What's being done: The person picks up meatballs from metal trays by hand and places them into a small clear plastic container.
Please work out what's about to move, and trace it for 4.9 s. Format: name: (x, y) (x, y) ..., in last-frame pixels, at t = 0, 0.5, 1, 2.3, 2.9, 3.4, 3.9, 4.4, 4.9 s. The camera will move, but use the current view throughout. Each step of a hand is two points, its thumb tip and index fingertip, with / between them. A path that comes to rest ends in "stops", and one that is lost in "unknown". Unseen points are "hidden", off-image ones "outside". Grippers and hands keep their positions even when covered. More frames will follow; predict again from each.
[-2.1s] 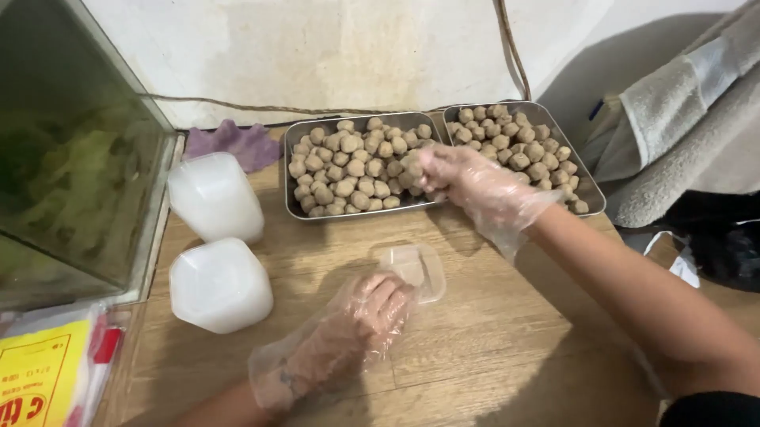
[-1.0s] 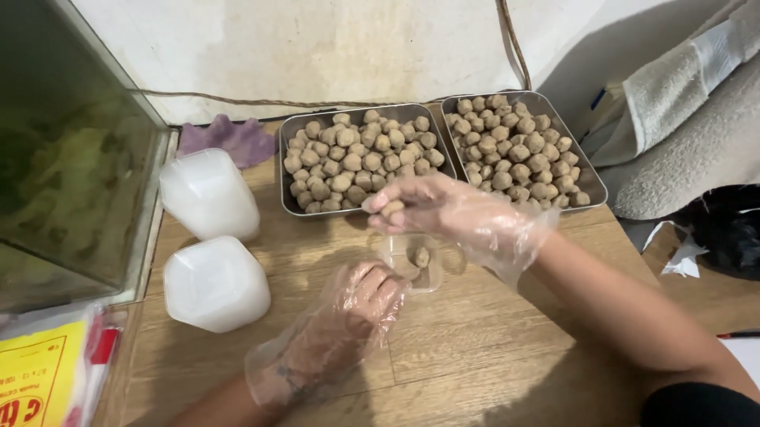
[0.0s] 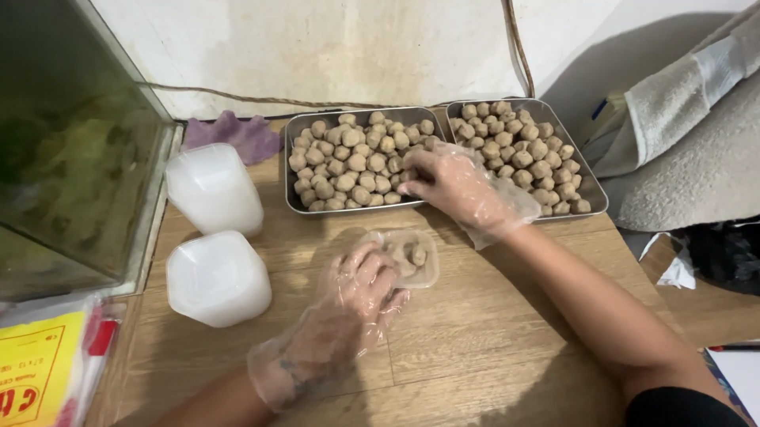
small clear plastic container: (406, 259) (406, 259) (406, 258) (409, 252) (409, 252) (409, 252) (406, 256) (464, 290) hidden
clear plastic lid: hidden hidden hidden hidden (217, 265) (383, 236) (408, 251) (467, 285) hidden
brown meatball: hidden (438, 214) (419, 266) (419, 266) (419, 266) hidden hidden hidden hidden
left hand: (403, 293)/(398, 272) (402, 291)/(403, 268) (407, 294)/(402, 282) (276, 293)/(292, 230) (227, 316)/(237, 224) (398, 292)/(363, 197) (382, 260)/(371, 244) (436, 299)/(443, 268) (427, 317)/(432, 320)
right hand: (406, 183)/(404, 171) (431, 238)/(423, 232) (424, 184)/(413, 190) (412, 223)/(410, 235) (427, 215)/(412, 209) (397, 292)/(369, 187) (417, 297)/(400, 239) (398, 200)/(383, 172) (271, 157)/(273, 159)

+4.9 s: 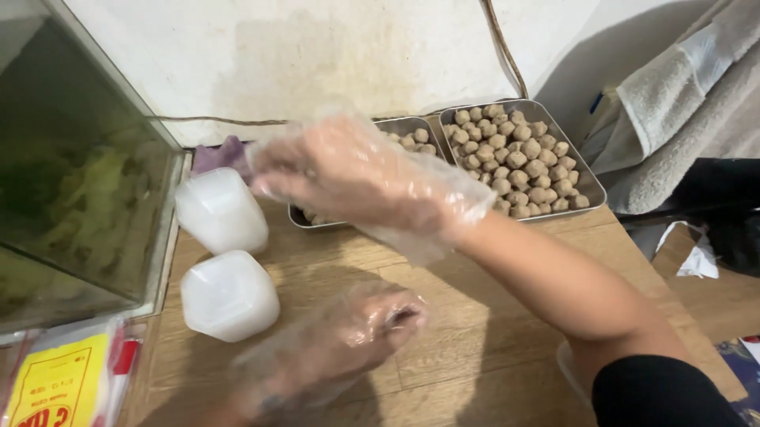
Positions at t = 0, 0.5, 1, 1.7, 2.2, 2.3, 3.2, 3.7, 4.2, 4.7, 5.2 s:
small clear plastic container: hidden hidden hidden (346, 240) (413, 288) (414, 290) (414, 287) stops
brown meatball: hidden hidden hidden hidden hidden (412, 167) (423, 298) stops
brown meatball: hidden hidden hidden hidden hidden hidden hidden (397, 181) (414, 276) (418, 282) (418, 282)
left hand: (419, 321)/(427, 324) (205, 217)/(206, 241) (207, 221)/(203, 261) (333, 324)/(355, 277) (423, 335)/(423, 304) (417, 338)/(418, 309) (420, 328)/(417, 296) (411, 317)/(403, 305) (414, 320)/(418, 302) (408, 307)/(397, 294) (392, 298)/(386, 285)
right hand: (257, 181)/(262, 182) (350, 226)/(342, 212) (400, 211)/(394, 197) (394, 195)/(393, 194) (389, 173)/(383, 177) (405, 153)/(398, 159) (401, 185)/(392, 180) (395, 181)/(389, 182) (417, 280)/(408, 283) (444, 175)/(434, 175) (412, 252)/(401, 246)

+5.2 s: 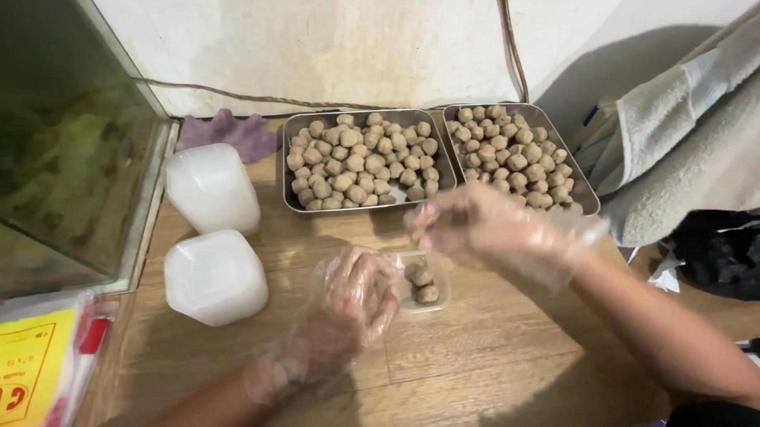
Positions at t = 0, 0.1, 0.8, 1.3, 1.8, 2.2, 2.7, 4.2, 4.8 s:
clear plastic lid: hidden hidden hidden hidden hidden (207, 267) (210, 262) (406, 265) (418, 270)
brown meatball: (422, 232) (415, 267) (409, 275) (409, 275) (409, 275) (409, 275) (409, 275) hidden hidden
brown meatball: hidden hidden hidden (416, 228) (409, 297) (409, 297) (409, 297) hidden hidden
left hand: (394, 293)/(390, 279) (391, 289)/(389, 279) (412, 316)/(403, 293) (397, 297)/(391, 292) (402, 287)/(391, 282) (217, 318)/(219, 216) (211, 311)/(220, 209) (399, 266)/(392, 229) (374, 288)/(383, 267)
right hand: (423, 247)/(410, 240) (422, 263)/(404, 267) (433, 179)/(391, 171) (416, 244)/(405, 235) (396, 258)/(398, 271) (383, 194)/(378, 171) (439, 174)/(436, 165) (397, 305)/(380, 223) (420, 314)/(394, 265)

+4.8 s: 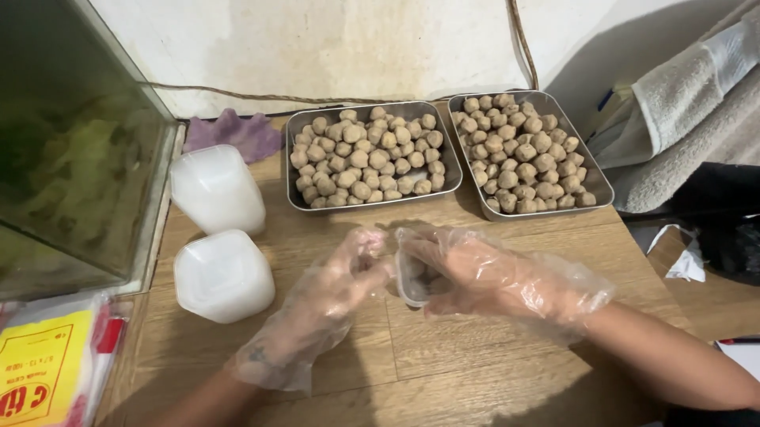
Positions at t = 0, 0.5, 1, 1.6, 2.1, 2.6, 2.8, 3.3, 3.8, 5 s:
small clear plastic container: (426, 273) (502, 306) hidden hidden hidden hidden hidden hidden hidden hidden
small clear plastic container: hidden hidden hidden hidden hidden (423, 266) (419, 271) (416, 264) (414, 264) (407, 254)
clear plastic lid: (426, 267) (504, 303) hidden hidden hidden hidden hidden hidden hidden hidden
brown meatball: hidden hidden hidden hidden hidden hidden hidden (422, 177) (418, 266) (418, 266)
left hand: (382, 286)/(391, 264) (457, 329)/(470, 278) (343, 292)/(352, 288) (176, 204)/(184, 215) (195, 218)/(183, 240) (381, 294)/(385, 284) (403, 296)/(404, 294) (401, 296)/(410, 280) (407, 299)/(411, 277) (402, 285)/(399, 274)
right hand: (430, 311)/(402, 263) (399, 213)/(382, 174) (296, 180)/(283, 170) (406, 213)/(388, 187) (439, 182)/(425, 170) (419, 190)/(407, 186) (415, 178)/(408, 188) (425, 188)/(415, 186) (446, 237)/(418, 267) (390, 251)/(365, 238)

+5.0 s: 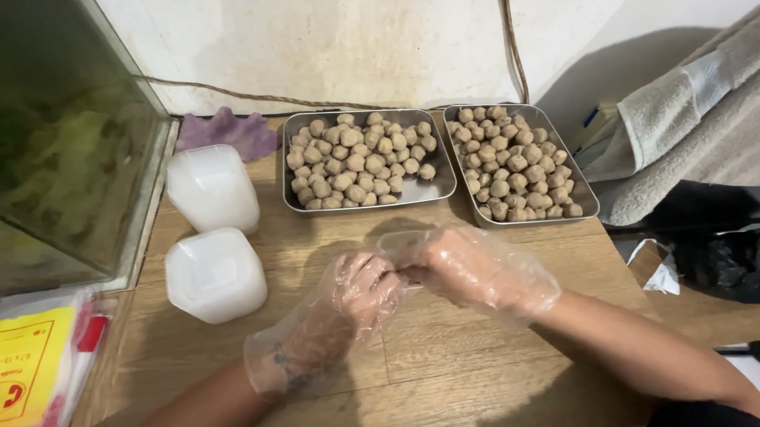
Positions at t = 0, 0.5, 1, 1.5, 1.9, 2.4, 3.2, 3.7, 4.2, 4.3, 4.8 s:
clear plastic lid: hidden hidden hidden hidden hidden hidden (214, 266) (219, 249) (222, 253) (222, 253) (230, 226)
brown meatball: hidden hidden (411, 234) (415, 250) stops
brown meatball: hidden hidden hidden hidden hidden (410, 234) (395, 254) stops
left hand: (398, 290)/(395, 278) (405, 293)/(389, 265) (402, 294)/(398, 267) (403, 296)/(400, 263) (408, 298)/(398, 260) (401, 289)/(398, 265) (237, 226)/(232, 216) (229, 302)/(228, 212) (222, 304)/(223, 216) (225, 303)/(227, 217) (252, 287)/(257, 177)
right hand: (390, 255)/(366, 241) (390, 188)/(382, 181) (419, 243)/(397, 250) (412, 172)/(411, 191) (391, 176)/(388, 181) (413, 243)/(400, 237) (411, 184)/(389, 171) (419, 177)/(406, 166) (417, 168)/(408, 161) (417, 163)/(410, 157) (424, 162)/(423, 153)

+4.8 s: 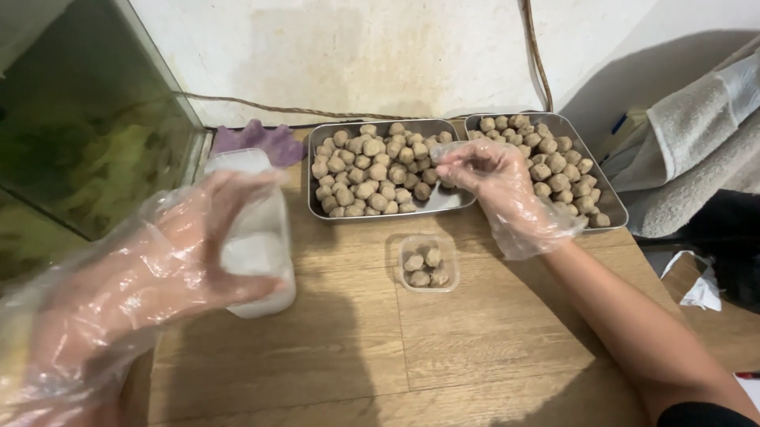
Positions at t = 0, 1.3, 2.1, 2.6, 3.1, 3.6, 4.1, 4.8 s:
small clear plastic container: (427, 263) (447, 277) hidden hidden hidden hidden hidden hidden
small clear plastic container: hidden hidden hidden hidden hidden (231, 179) (432, 275) (422, 270)
clear plastic lid: (254, 231) (447, 272) hidden hidden hidden hidden hidden hidden
left hand: (273, 290)/(280, 185) (433, 283)/(425, 255) (267, 275)/(281, 260) (254, 286)/(259, 230) (217, 210)/(207, 241) (222, 196)/(219, 210) (419, 311)/(421, 307) (411, 292)/(411, 287)
right hand: (441, 170)/(441, 161) (419, 249)/(403, 219) (338, 199)/(332, 196) (430, 229)/(425, 221) (448, 241)/(441, 228) (471, 218)/(456, 211) (393, 181)/(387, 179) (418, 219)/(410, 215)

